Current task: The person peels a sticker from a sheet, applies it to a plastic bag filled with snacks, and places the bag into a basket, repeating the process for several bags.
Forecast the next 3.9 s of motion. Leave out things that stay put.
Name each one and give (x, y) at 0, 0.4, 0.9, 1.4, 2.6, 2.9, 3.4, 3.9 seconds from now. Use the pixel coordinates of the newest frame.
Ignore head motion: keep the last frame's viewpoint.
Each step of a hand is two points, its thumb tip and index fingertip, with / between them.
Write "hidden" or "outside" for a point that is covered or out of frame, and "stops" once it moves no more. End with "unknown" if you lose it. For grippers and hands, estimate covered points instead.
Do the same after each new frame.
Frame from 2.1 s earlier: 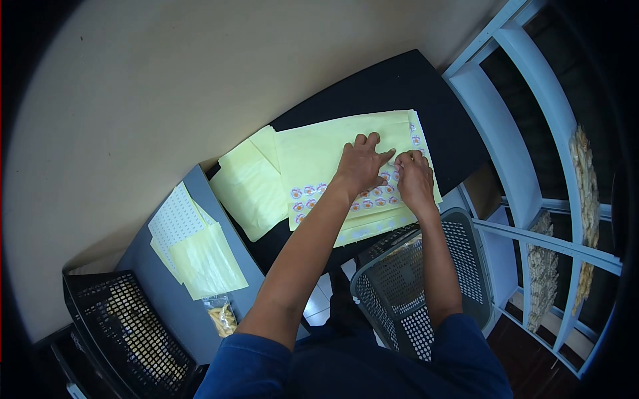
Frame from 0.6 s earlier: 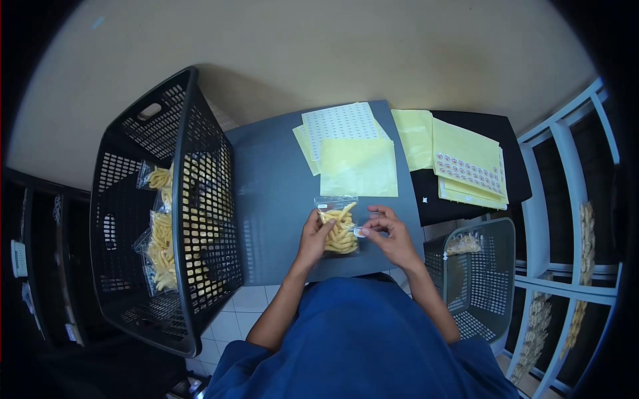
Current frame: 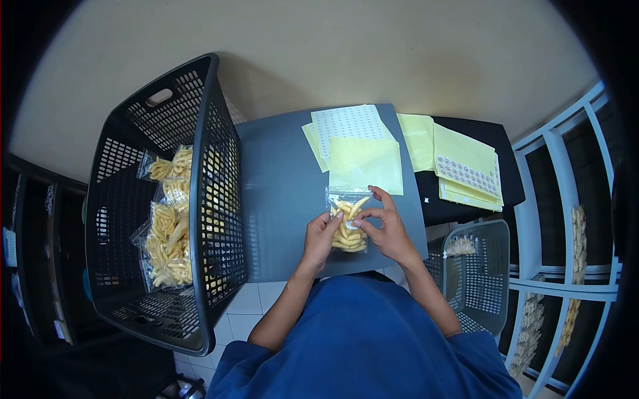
clear bag of yellow snacks: (347, 221) (351, 218) (350, 219) (352, 219) (353, 216) (353, 214) (363, 219) (383, 222)
round logo sticker: (351, 224) (353, 221) (350, 223) (353, 224) (355, 218) (357, 217) (365, 221) (388, 222)
left hand: (339, 213)/(347, 216) (343, 210)/(349, 214) (352, 222)/(351, 210) (349, 218)/(349, 209) (336, 212)/(347, 208) (339, 212)/(350, 208) (345, 212)/(358, 210) (370, 213)/(380, 211)
right hand: (356, 224)/(358, 220) (356, 221)/(359, 216) (356, 219)/(361, 214) (357, 219)/(360, 214) (357, 228)/(360, 214) (359, 224)/(365, 215) (376, 227)/(378, 215) (391, 225)/(393, 217)

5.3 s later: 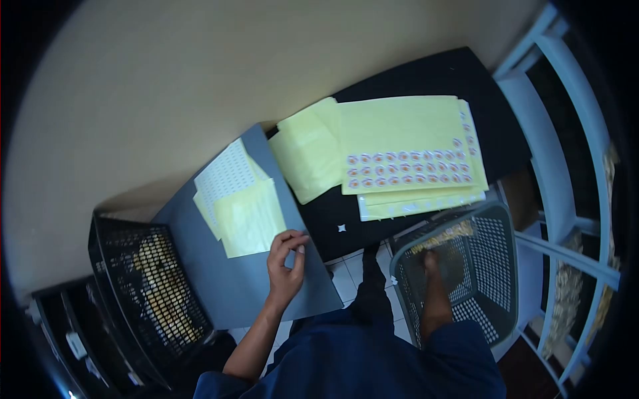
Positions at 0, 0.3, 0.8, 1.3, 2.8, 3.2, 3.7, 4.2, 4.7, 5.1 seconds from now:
clear bag of yellow snacks: hidden hidden hidden hidden (120, 294) (81, 320) (81, 329) (151, 294) (146, 324) (174, 342)
clear bag of yellow snacks: hidden hidden hidden hidden hidden (108, 262) (112, 281) (174, 262) stops
empty yellow backing sheet: (251, 217) (251, 217) (251, 217) (251, 247) (246, 252) stops
left hand: (300, 247)/(305, 239) (273, 233)/(275, 224) (305, 242)/(302, 228) (268, 305)/(258, 287) (146, 265)/(142, 253) (96, 283)/(90, 269) (88, 319)/(75, 280) (85, 255)/(81, 226) (183, 261)/(187, 253) (215, 299)/(219, 297)
right hand: (423, 248)/(422, 246) (453, 246)/(453, 250) (447, 182)/(441, 186) (265, 247)/(259, 234) (139, 345)/(142, 343) (118, 330)/(112, 321) (98, 306)/(84, 277) (182, 250)/(197, 222) (205, 274)/(207, 236) (228, 301)/(233, 298)

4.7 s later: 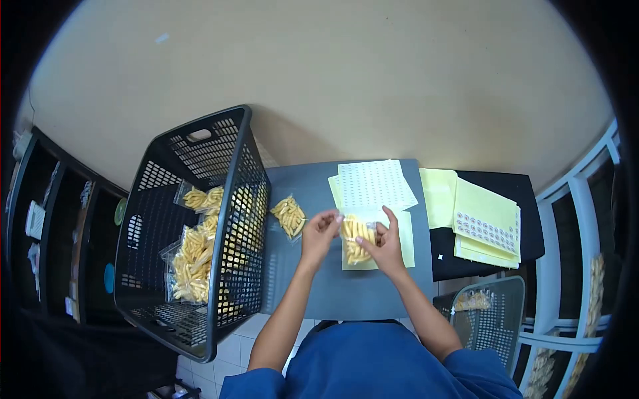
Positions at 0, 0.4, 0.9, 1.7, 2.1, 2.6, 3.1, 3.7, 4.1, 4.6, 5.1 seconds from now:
clear bag of yellow snacks: (357, 237) (343, 284) (338, 292) (340, 302) (333, 286) (335, 270) stops
white label sheet: (372, 186) (372, 186) (372, 186) (372, 186) (372, 186) (371, 186) (368, 186) (370, 180) (400, 241) (392, 241) (395, 238)
left hand: (338, 216)/(337, 214) (341, 269)/(343, 270) (345, 280)/(347, 279) (334, 283)/(337, 285) (321, 266)/(321, 265) (347, 213)/(339, 209) (346, 206)/(335, 200) (345, 193)/(342, 190) (367, 256)/(367, 252) (356, 256)/(355, 253) (366, 259)/(364, 253)
right hand: (359, 239)/(382, 207) (362, 273)/(363, 273) (351, 284)/(355, 285) (367, 284)/(367, 285) (410, 265)/(409, 271) (395, 268)/(400, 253) (400, 267)/(402, 254) (411, 262)/(416, 246) (425, 256)/(436, 241) (414, 254)/(428, 238) (378, 259)/(378, 258)

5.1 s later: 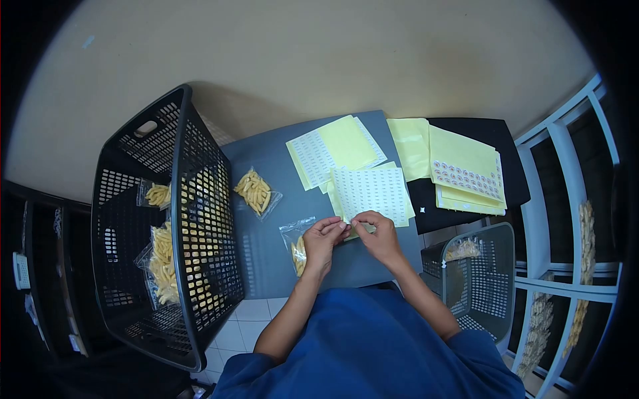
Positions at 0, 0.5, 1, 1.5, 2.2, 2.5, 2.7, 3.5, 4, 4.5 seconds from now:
small white label: hidden hidden hidden (367, 227) (339, 237) (304, 233) (296, 230) (303, 223) (302, 225) (300, 231)
left hand: (342, 224)/(339, 218) (347, 222)/(347, 218) (356, 235)/(358, 222) (360, 236)/(362, 227) (292, 239)/(283, 235) (294, 234)/(296, 227) (295, 234)/(299, 226) (301, 231)/(305, 223) (300, 231)/(303, 222) (299, 233)/(304, 229)
right hand: (355, 223)/(356, 221) (359, 221)/(360, 220) (369, 221)/(370, 218) (372, 226)/(372, 221) (342, 239)/(344, 237) (308, 236)/(312, 232) (300, 233)/(305, 227) (306, 227)/(310, 222) (303, 229)/(312, 224) (308, 230)/(315, 226)

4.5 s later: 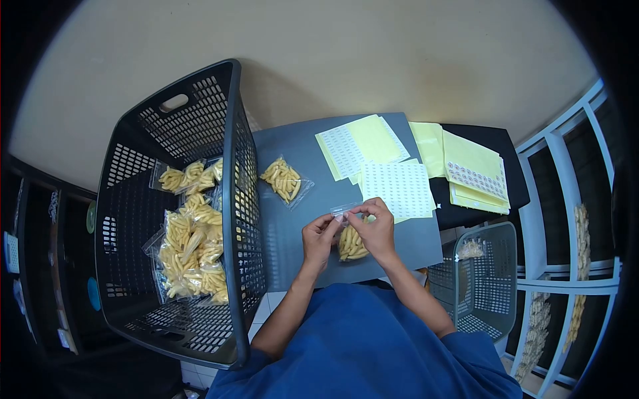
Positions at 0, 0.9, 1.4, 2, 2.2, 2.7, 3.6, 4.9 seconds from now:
clear bag of yellow snacks: (350, 236) (342, 248) (360, 230) stops
yellow sheet of round stickers: (473, 167) (473, 167) (473, 167) (479, 166) (479, 165) (481, 165) (481, 165) (487, 160)
left hand: (337, 218)/(341, 215) (330, 224)/(333, 227) (363, 203)/(350, 188) (453, 164)/(444, 163) (451, 163)/(446, 164) (457, 158)/(454, 158) (455, 159)/(449, 157) (459, 151)/(455, 145)
right hand: (348, 215)/(355, 211) (338, 227)/(350, 211) (457, 195)/(460, 188) (467, 183)/(467, 177) (468, 184)/(469, 177) (466, 166)/(467, 159) (463, 165)/(464, 164) (470, 168)/(470, 168)

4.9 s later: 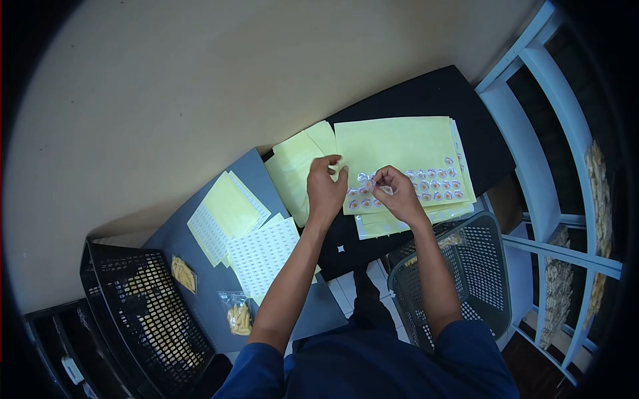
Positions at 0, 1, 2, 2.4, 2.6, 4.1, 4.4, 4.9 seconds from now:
clear bag of yellow snacks: (238, 314) (240, 314) (235, 321) (232, 324) (232, 324) (228, 321) (238, 322) (244, 335)
round logo sticker: (365, 181) (267, 312) (241, 317) (236, 321) (237, 321) (234, 319) (243, 321) (249, 338)
small white label: hidden (221, 299) (208, 309) (206, 313) (206, 313) (202, 311) (214, 312) (225, 329)
left hand: (344, 168)/(337, 158) (230, 319)/(222, 312) (217, 322)/(227, 316) (220, 329)/(226, 320) (226, 331)/(227, 320) (220, 324)/(222, 313) (229, 327)/(229, 315) (230, 338)/(227, 326)
right hand: (372, 187)/(373, 184) (259, 320)/(263, 318) (231, 327)/(236, 321) (227, 332)/(233, 326) (227, 332)/(234, 327) (223, 333)/(224, 322) (234, 328)/(235, 320) (234, 334)/(236, 329)

